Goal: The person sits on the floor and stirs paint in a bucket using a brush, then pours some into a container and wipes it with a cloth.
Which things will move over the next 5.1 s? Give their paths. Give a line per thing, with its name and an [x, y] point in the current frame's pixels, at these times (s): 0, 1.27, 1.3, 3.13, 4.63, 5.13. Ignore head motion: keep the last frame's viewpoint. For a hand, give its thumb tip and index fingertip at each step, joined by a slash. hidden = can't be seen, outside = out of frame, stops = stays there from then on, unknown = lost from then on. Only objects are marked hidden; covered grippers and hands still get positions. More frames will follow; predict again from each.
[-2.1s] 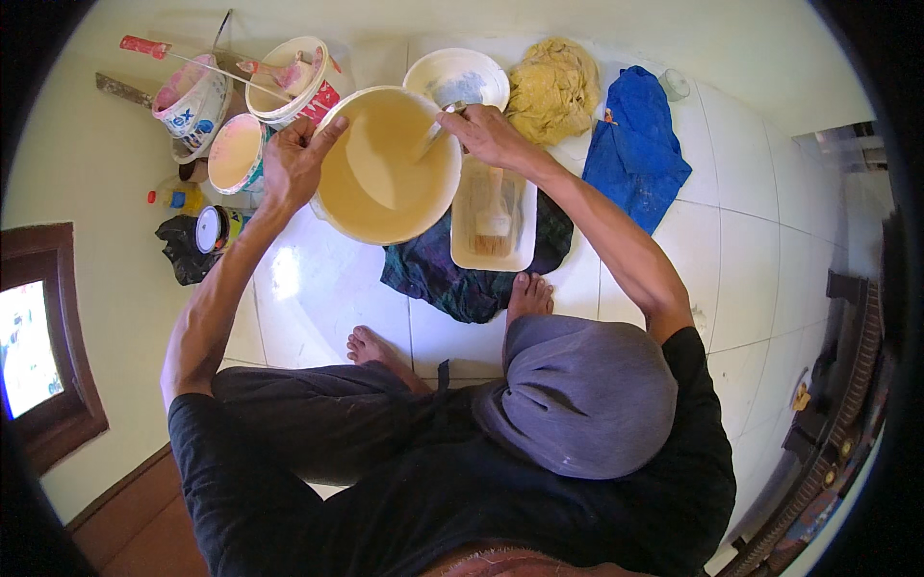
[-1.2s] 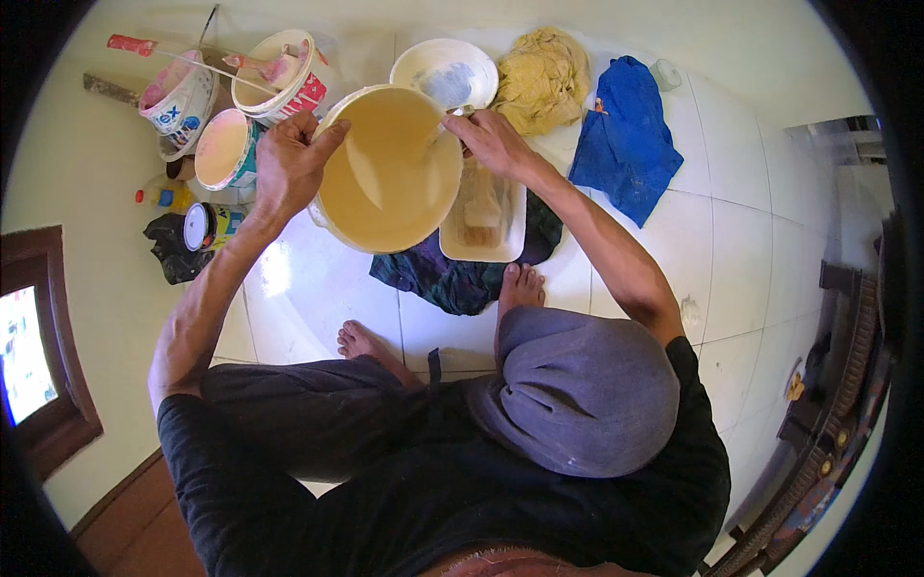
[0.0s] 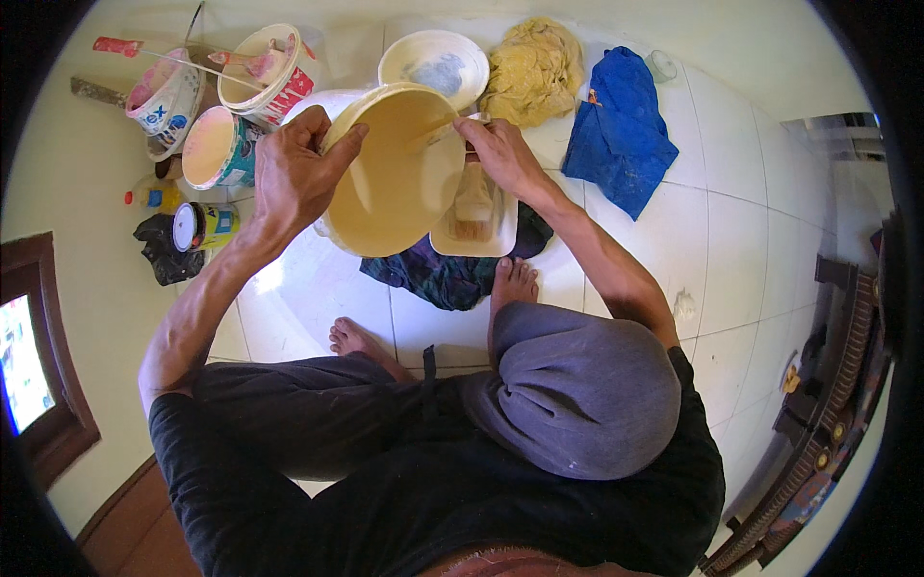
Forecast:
left hand: [362, 131]/[321, 155] [369, 138]/[330, 158] [369, 139]/[330, 159] [385, 148]/[336, 167] [408, 150]/[359, 160] [347, 129]/[311, 159]

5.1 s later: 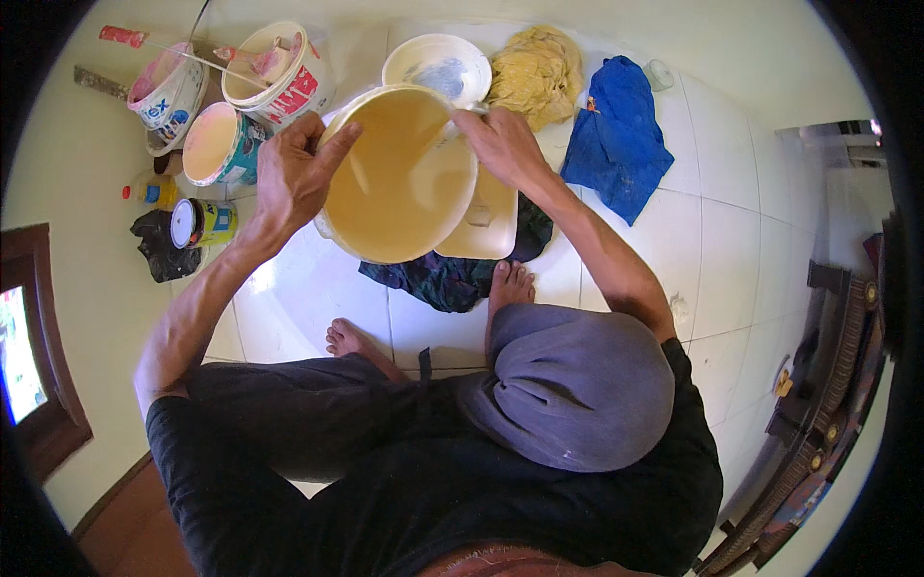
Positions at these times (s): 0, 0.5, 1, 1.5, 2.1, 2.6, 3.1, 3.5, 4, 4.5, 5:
large white bucket of cream paint: [397, 173] [372, 159] [321, 152] [308, 152] [316, 146] [309, 149] stops
paint-coated stirring stick: [436, 140] [408, 124] [356, 124] [340, 118] [316, 118] stops
rectangular cream plastic tray: [485, 213] [485, 213] [485, 213] [485, 213] [485, 213] [474, 197] [496, 184] [503, 175] [497, 190] [528, 188] [522, 186]
dark green plaid cloth: [446, 274] [446, 274] [446, 274] [446, 274] [446, 274] [446, 274] [423, 227] [413, 220] [405, 213] [442, 203] [432, 204]
left hand: [356, 127]/[318, 156] [307, 125]/[292, 161] [255, 135]/[264, 164] [249, 139]/[258, 165] [252, 128]/[264, 141] [260, 213]/[263, 222] [395, 252]/[371, 245] [376, 236]/[361, 236] [399, 240]/[380, 237] [455, 237]/[454, 216] [437, 232]/[434, 217]
right hand: [466, 120]/[473, 130] [403, 90]/[431, 111] [324, 85]/[356, 96] [308, 93]/[338, 95] [528, 180]/[526, 187] [523, 199]/[526, 194] [545, 194]/[549, 190] [554, 186]/[557, 182] [547, 197]/[550, 191] [582, 201]/[581, 193] [578, 198]/[577, 190]

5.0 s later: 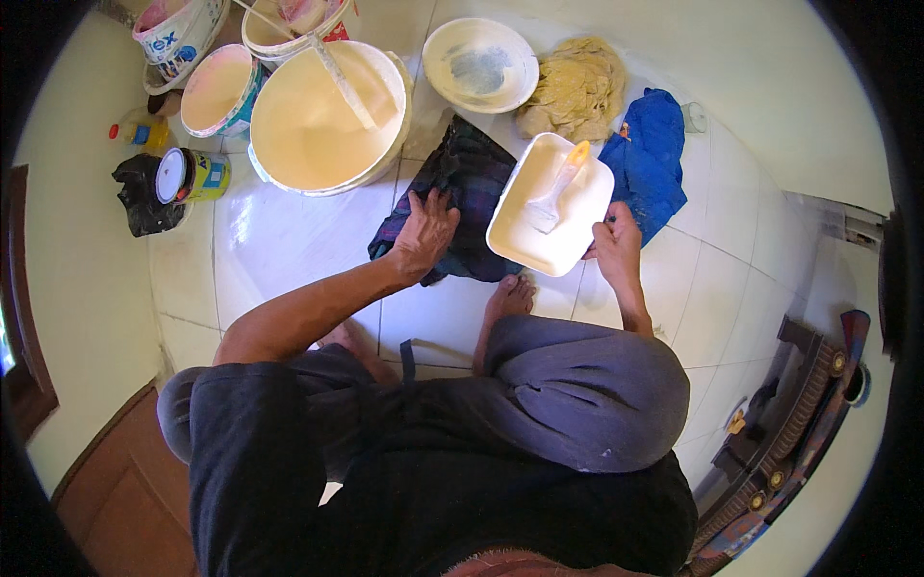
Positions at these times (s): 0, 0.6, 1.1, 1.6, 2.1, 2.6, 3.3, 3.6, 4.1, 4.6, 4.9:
large white bucket of cream paint: [329, 117] [329, 117] [329, 117] [329, 117] [329, 117] [329, 117] [332, 117] [353, 118] [350, 130] [369, 136] [382, 141]
paint-coated stirring stick: [344, 82] [344, 82] [344, 82] [344, 82] [344, 82] [344, 82] [344, 82] [359, 77] [368, 74] [392, 76] [406, 83]
rectangular cream plastic tray: [550, 203] [534, 192] [513, 197] [493, 195] stops
dark green plaid cloth: [458, 205] [447, 237] [427, 232] [417, 240] [417, 243] [420, 251] stops
left hand: [445, 226]/[445, 210] [390, 220]/[382, 213] [355, 229]/[346, 223] [351, 235]/[333, 224] [351, 243]/[338, 228] [247, 143]/[256, 155] [255, 114]/[272, 130] [270, 114]/[284, 128] [268, 116]/[270, 133] [292, 132]/[284, 132] [314, 139]/[301, 135]
right hand: [597, 224]/[597, 216] [581, 207]/[583, 203] [560, 208]/[562, 204] [540, 204]/[542, 198] [536, 205]/[539, 198] [544, 172]/[563, 172] [379, 47]/[400, 70] [379, 54]/[423, 79] [366, 72]/[433, 96] [399, 69]/[450, 101] [422, 77]/[456, 109]

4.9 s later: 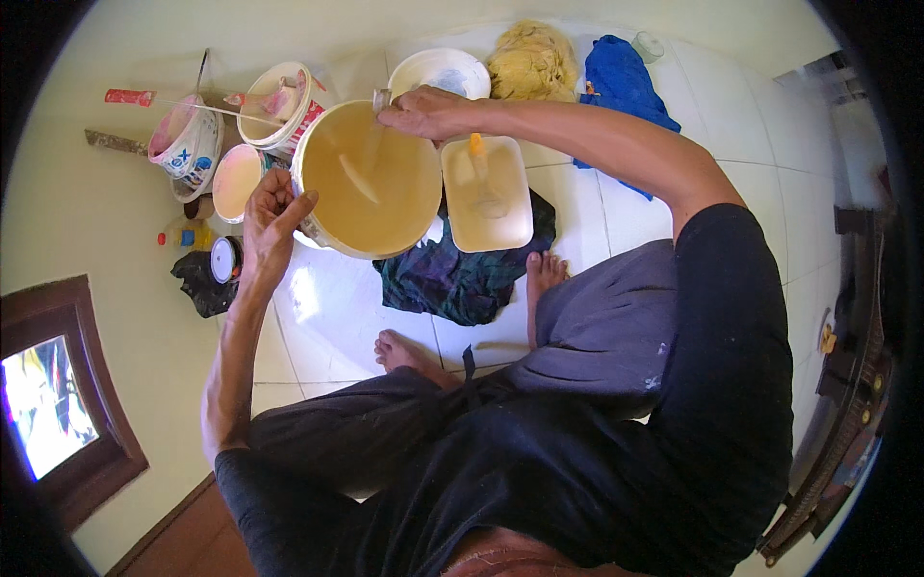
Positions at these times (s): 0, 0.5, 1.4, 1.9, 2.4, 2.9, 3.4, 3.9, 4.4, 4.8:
large white bucket of cream paint: [367, 179] [373, 179] [388, 176] [394, 176] [406, 173] [406, 172] [412, 164] [390, 168] [377, 173] [378, 180]
paint-coated stirring stick: [374, 130] [383, 130] [407, 132] [419, 130] [431, 125] [432, 126] [423, 115] [405, 121] [394, 128] [400, 137]
left hand: [313, 194]/[303, 194] [329, 190]/[316, 189] [371, 187]/[354, 181] [388, 186]/[364, 180] [404, 180]/[378, 174] [410, 182]/[382, 178] [360, 166]/[349, 164] [320, 180]/[313, 184] [307, 183]/[308, 189] [305, 186]/[308, 192]
right hand: [380, 121]/[423, 134] [400, 126]/[411, 129] [420, 121]/[428, 129] [436, 122]/[441, 130] [447, 123]/[455, 130] [456, 128]/[449, 128] [432, 109]/[455, 112] [406, 117]/[443, 113] [383, 119]/[417, 113] [388, 125]/[416, 119]

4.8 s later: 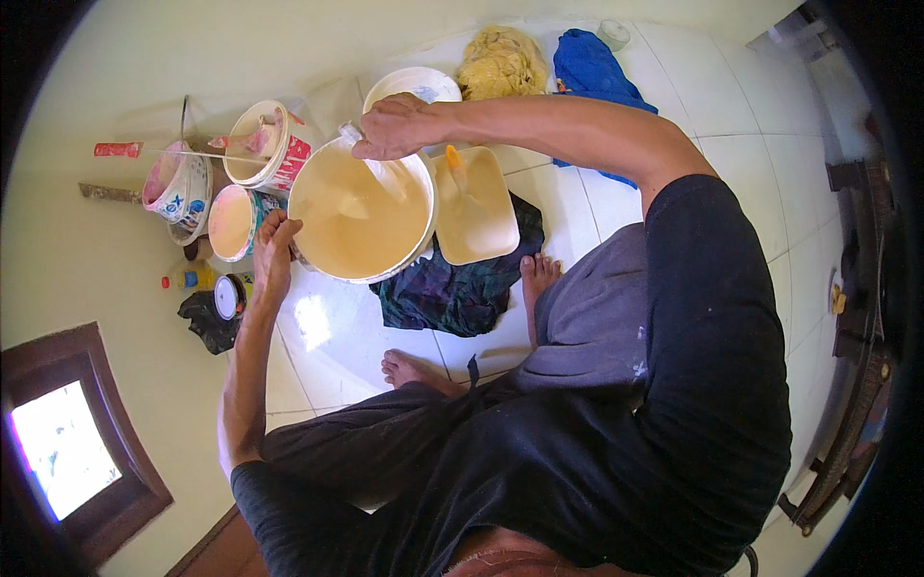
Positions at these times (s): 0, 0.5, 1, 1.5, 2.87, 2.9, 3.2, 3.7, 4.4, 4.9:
large white bucket of cream paint: [362, 206] [360, 206] [359, 206] [356, 206] [320, 208] [322, 207] [309, 219] stops
paint-coated stirring stick: [375, 163] [372, 162] [369, 162] [367, 161] [329, 176] [328, 175] [324, 183] stops
paintbrush with yellow handle: [461, 180] [461, 180] [461, 180] [461, 180] [461, 180] [461, 180] [461, 180] [459, 185] [426, 185] [427, 207]
left hand: [295, 220]/[298, 225] [292, 219]/[296, 225] [293, 219]/[296, 223] [292, 220]/[296, 227] [271, 219]/[272, 224] [271, 217]/[271, 222] [252, 239]/[247, 247] [375, 309]/[368, 307] [386, 301]/[378, 301] [396, 297]/[390, 298]
right hand: [365, 152]/[392, 143] [358, 151]/[389, 140] [356, 154]/[387, 141] [355, 152]/[385, 140] [315, 164]/[343, 152] [314, 161]/[342, 151] [369, 147]/[376, 135] [472, 158]/[469, 148] [472, 174]/[474, 165] [476, 209]/[475, 198]

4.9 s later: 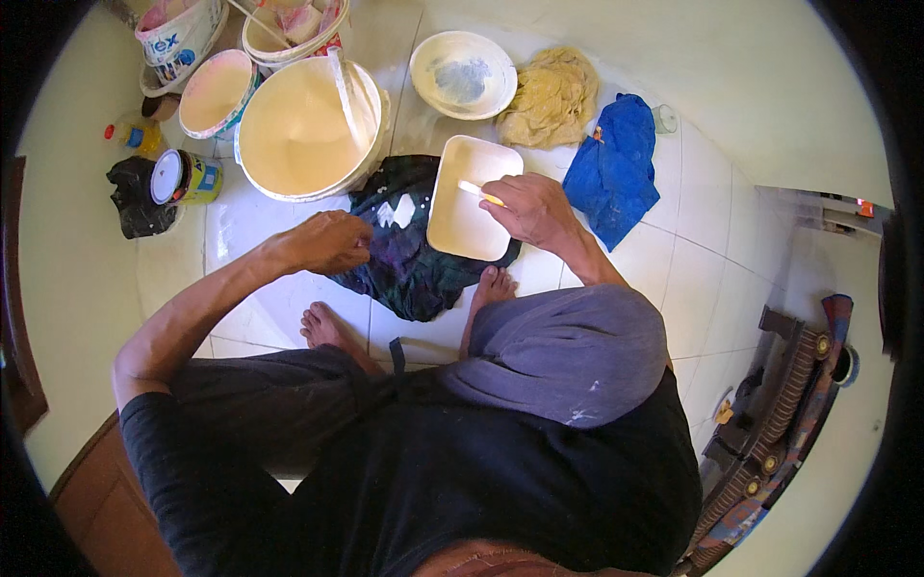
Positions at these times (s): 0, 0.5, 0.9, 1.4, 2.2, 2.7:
rectangular cream plastic tray: [475, 198] [473, 198] [472, 201] [471, 201] [495, 205] [525, 187]
paintbrush with yellow handle: [484, 196] [540, 178] [554, 171] stops
left hand: [362, 256]/[352, 252] [436, 186]/[430, 182] [433, 179]/[422, 175] [431, 170]/[431, 184] [451, 163]/[448, 175] [491, 159]/[500, 166]
right hand: [488, 207]/[491, 196] [535, 179]/[536, 175] [518, 227]/[509, 201] [504, 225]/[507, 220] [534, 232]/[527, 218] [571, 215]/[562, 195]

